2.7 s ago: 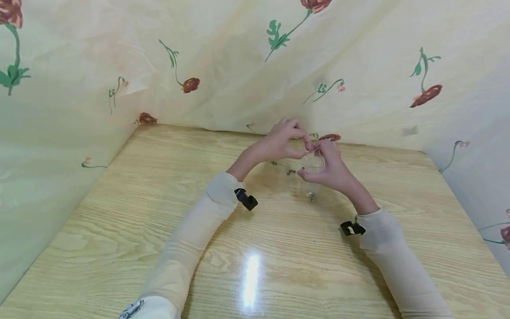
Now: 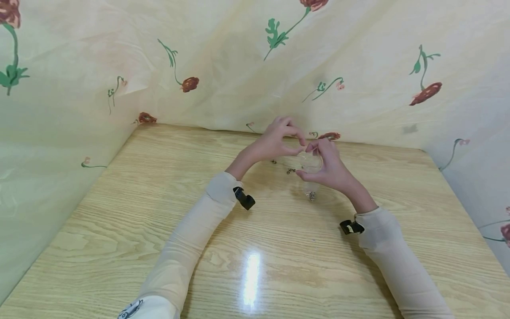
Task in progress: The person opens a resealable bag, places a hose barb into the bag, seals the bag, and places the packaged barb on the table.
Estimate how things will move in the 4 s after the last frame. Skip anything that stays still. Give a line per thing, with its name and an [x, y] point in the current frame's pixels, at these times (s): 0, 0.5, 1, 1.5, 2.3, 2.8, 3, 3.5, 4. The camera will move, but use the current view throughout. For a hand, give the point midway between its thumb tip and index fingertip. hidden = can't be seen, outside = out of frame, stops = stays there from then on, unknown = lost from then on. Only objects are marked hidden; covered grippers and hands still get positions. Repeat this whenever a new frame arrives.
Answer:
left hand: [311, 148] [302, 151] [300, 158] [300, 166] [297, 172] [296, 173] [295, 174] stops

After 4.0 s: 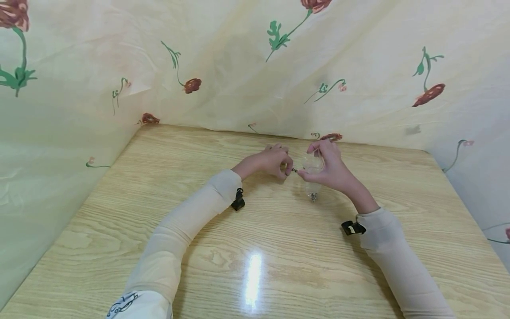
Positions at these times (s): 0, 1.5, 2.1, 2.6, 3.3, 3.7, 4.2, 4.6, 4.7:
small metal hose barb: [287, 174] [288, 173] [291, 165] [294, 155] [302, 154] [306, 156] [314, 158] [315, 159] hidden
left hand: [293, 175] [297, 174] [300, 166] [303, 156] [310, 155] [314, 156] [320, 159] stops

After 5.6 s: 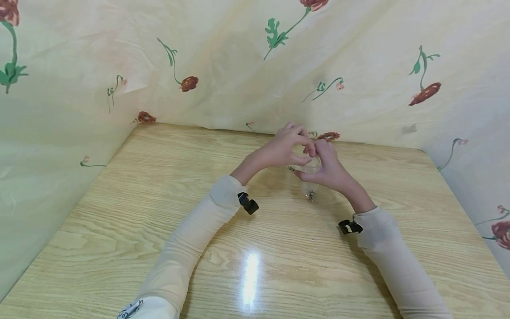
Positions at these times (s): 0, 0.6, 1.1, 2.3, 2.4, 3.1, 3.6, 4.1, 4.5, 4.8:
left hand: [318, 158] [314, 153] [307, 150] [287, 159] [286, 160] [284, 165] stops

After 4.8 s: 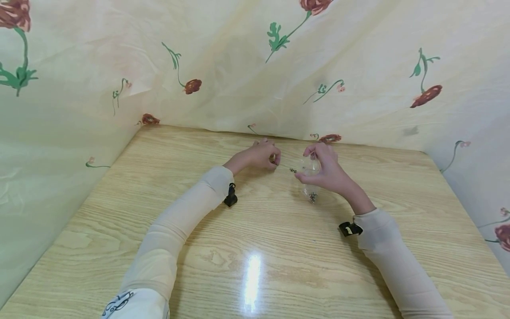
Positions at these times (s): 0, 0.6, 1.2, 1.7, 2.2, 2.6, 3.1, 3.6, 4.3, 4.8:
small metal hose barb: [277, 165] [276, 165] [276, 166] [277, 164] [281, 160] [286, 156] [294, 153] [298, 153] [305, 158] [310, 159]
left hand: [284, 167] [283, 167] [283, 167] [284, 165] [290, 161] [295, 156] [302, 154] [306, 154] [312, 159] [317, 160]

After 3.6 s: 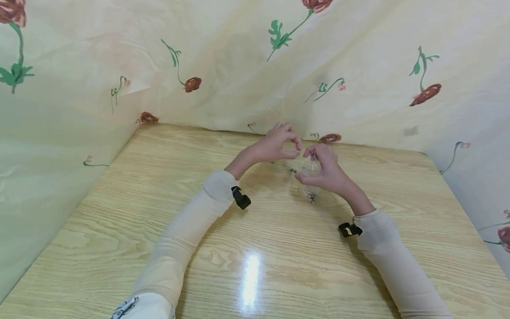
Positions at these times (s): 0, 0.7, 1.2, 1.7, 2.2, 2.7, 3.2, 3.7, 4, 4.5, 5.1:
small metal hose barb: [300, 152] [307, 156] [311, 157] [314, 161] hidden hidden hidden hidden hidden hidden hidden
left hand: [307, 152] [314, 157] [319, 158] [321, 161] [321, 162] [322, 163] [320, 159] [315, 152] [312, 149] [305, 152] [301, 162]

